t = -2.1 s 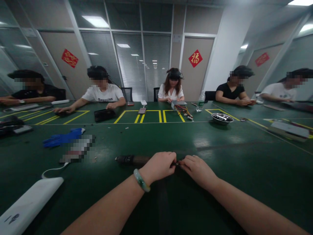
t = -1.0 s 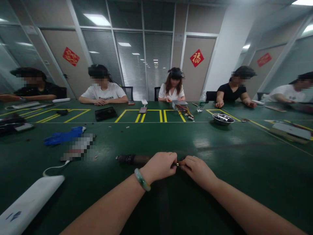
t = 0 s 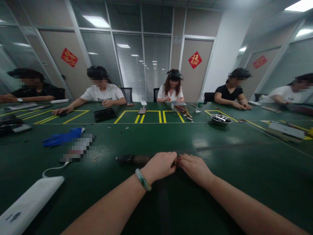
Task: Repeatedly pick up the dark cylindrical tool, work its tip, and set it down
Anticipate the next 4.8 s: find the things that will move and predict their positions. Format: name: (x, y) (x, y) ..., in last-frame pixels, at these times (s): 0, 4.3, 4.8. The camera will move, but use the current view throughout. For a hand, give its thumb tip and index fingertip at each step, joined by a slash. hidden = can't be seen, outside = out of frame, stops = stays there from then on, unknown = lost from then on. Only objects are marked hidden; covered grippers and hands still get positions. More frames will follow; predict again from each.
dark cylindrical corded electric screwdriver: (147, 161) hidden (212, 146)
left hand: (175, 166)/(175, 163) (181, 169)/(179, 150) (184, 173)/(183, 149)

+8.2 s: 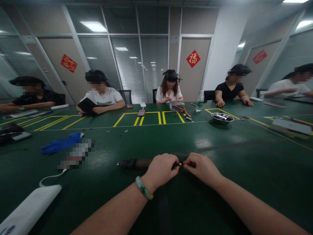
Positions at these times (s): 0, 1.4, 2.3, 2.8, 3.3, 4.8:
dark cylindrical corded electric screwdriver: (148, 164) (179, 153) (218, 155) (253, 156) (253, 156) (244, 150)
left hand: (178, 168)/(178, 165) (179, 168)/(182, 158) (180, 173)/(179, 155) (177, 182)/(184, 161) (178, 184)/(184, 163) (184, 177)/(185, 160)
right hand: (186, 166)/(186, 166) (207, 151)/(207, 152) unknown

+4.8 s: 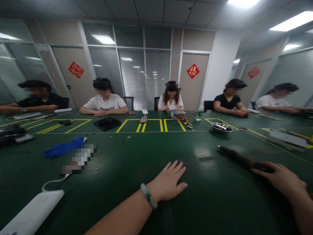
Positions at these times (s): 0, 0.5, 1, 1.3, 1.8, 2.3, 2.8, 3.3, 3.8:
dark cylindrical corded electric screwdriver: (245, 161) (166, 165) (160, 166) (146, 168) stops
left hand: (188, 185)/(188, 168) (179, 176)/(186, 155) (180, 172)/(182, 160) (166, 175)/(169, 165) (174, 172)/(175, 169) stops
right hand: (255, 167)/(260, 163) (177, 169)/(176, 157) (209, 180)/(209, 179) (195, 169)/(193, 169) (187, 165)/(186, 165) (184, 170)/(183, 171) (182, 172)/(182, 172) (181, 170)/(181, 171) (181, 168)/(179, 169)

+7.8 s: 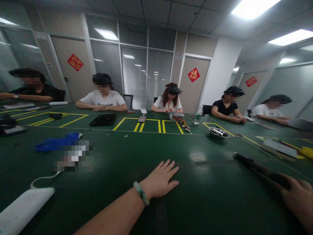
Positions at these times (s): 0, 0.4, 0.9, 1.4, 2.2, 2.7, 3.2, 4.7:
dark cylindrical corded electric screwdriver: (262, 171) (199, 163) (149, 170) (148, 170) (144, 171) (144, 171) (144, 172) (204, 165)
right hand: (275, 183)/(279, 175) (210, 170)/(207, 160) (168, 176)/(164, 161) (201, 191)/(201, 192) (185, 169)/(182, 167) (183, 172)/(180, 169) (180, 175)/(178, 174) (239, 174)/(239, 176)

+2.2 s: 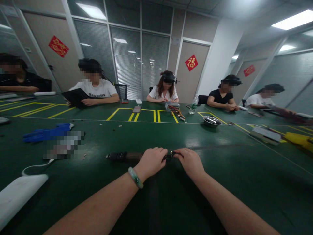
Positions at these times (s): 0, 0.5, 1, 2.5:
dark cylindrical corded electric screwdriver: (137, 157) (136, 157) (137, 157) (195, 150)
left hand: (166, 160)/(165, 157) (167, 160)/(165, 159) (167, 160)/(165, 160) (171, 165)/(174, 154)
right hand: (176, 153)/(174, 152) (175, 156)/(172, 154) (172, 159)/(170, 159) (226, 157)/(226, 158)

